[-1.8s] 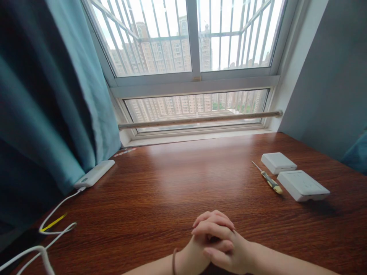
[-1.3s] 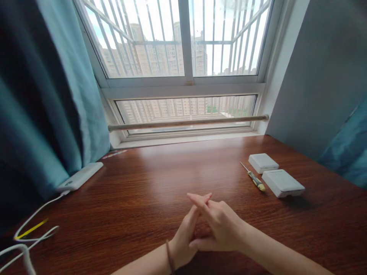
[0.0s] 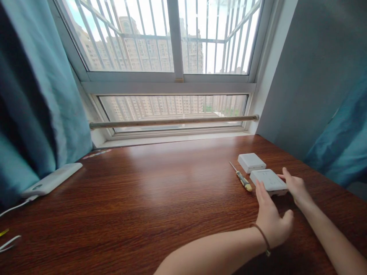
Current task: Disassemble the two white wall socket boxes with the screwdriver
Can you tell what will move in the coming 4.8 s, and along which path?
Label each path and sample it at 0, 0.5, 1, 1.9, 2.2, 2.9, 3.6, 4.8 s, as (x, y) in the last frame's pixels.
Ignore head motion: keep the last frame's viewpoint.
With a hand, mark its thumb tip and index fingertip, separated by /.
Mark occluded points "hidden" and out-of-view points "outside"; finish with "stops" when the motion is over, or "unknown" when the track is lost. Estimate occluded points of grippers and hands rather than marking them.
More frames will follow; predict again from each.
white wall socket box: (268, 183) (270, 183) (244, 171) (187, 189) (186, 190) (188, 191) (190, 190) (189, 188)
white square faceplate frame: (269, 180) (270, 180) (244, 169) (188, 186) (187, 187) (188, 188) (189, 186) (188, 184)
yellow and gray screwdriver: (243, 179) (243, 179) (243, 179) (243, 179) (243, 179) (243, 179) (236, 173) (221, 180)
right hand: (282, 171)/(276, 177) (283, 171)/(279, 178) (259, 164)/(250, 168) (200, 184)/(193, 181) (199, 184)/(192, 182) (209, 179)/(208, 175) (239, 176)/(236, 175) (230, 184)/(218, 179)

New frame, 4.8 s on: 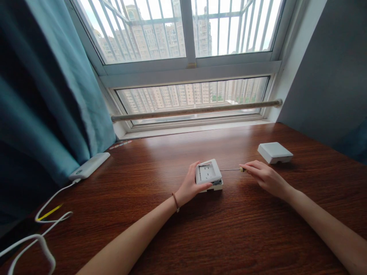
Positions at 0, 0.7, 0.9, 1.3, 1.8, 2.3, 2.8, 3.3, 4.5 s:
white square faceplate frame: (208, 171) (218, 186) (220, 179) (237, 164) stops
yellow and gray screwdriver: (243, 169) (232, 210) (233, 200) (249, 171) (250, 169) (250, 170) (250, 170) (226, 204) (182, 153)
left hand: (211, 185)/(202, 163) (222, 206)/(211, 172) (221, 202)/(206, 167) (210, 185)/(202, 163) (211, 187)/(205, 167) (211, 189)/(205, 168) (212, 190)/(204, 167) (214, 207)/(227, 194) (189, 158)/(189, 151)
right hand: (252, 173)/(239, 167) (232, 202)/(223, 195) (236, 192)/(228, 185) (248, 172)/(244, 168) (250, 172)/(246, 168) (250, 172)/(247, 169) (250, 172)/(246, 168) (224, 210)/(217, 197) (212, 197)/(206, 170)

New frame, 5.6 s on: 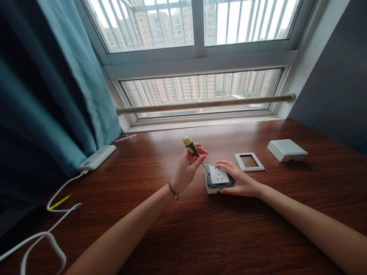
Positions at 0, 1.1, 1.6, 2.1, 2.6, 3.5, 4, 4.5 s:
left hand: (205, 156)/(202, 147) (209, 159)/(205, 148) (207, 159)/(202, 155) (206, 159)/(207, 150) (208, 160)/(204, 148) (207, 160)/(206, 148) (208, 161)/(205, 149) (207, 162)/(203, 154)

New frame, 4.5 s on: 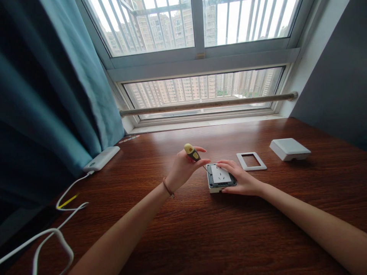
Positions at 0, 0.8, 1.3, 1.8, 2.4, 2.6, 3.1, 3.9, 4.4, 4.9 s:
yellow and gray screwdriver: (196, 156) (198, 157) (201, 164) (204, 167) (202, 163) (198, 156) (195, 150) (198, 152) stops
left hand: (209, 161)/(204, 153) (209, 161)/(200, 162) (210, 172)/(210, 173) (212, 175)/(211, 177) (211, 168)/(208, 171) (209, 163)/(209, 157) (204, 157)/(201, 150) (208, 159)/(204, 153) stops

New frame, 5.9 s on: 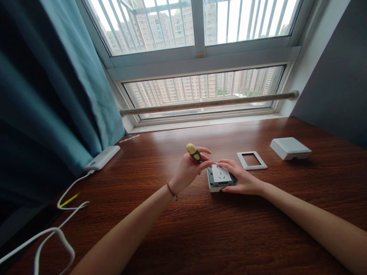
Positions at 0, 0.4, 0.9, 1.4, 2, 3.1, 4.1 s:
yellow and gray screwdriver: (197, 155) (201, 156) (201, 152) (194, 155) (199, 153) (202, 163) (205, 167)
left hand: (214, 162)/(211, 157) (211, 164)/(205, 159) (210, 160)/(211, 155) (210, 161)/(207, 151) (210, 161)/(206, 147) (209, 172)/(209, 172) (212, 173)/(207, 177)

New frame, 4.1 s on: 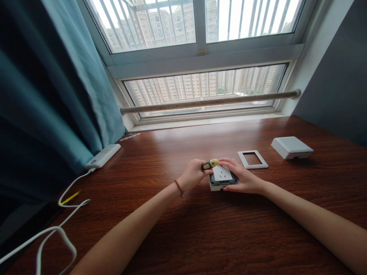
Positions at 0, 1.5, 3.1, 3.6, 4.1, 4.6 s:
yellow and gray screwdriver: (206, 166) hidden (168, 155) (168, 151) (226, 157) (251, 143)
right hand: (225, 191)/(218, 165) (226, 192)/(218, 166) (226, 192)/(218, 166) (226, 193)/(217, 165) (230, 165)/(225, 152) (246, 137)/(250, 142)

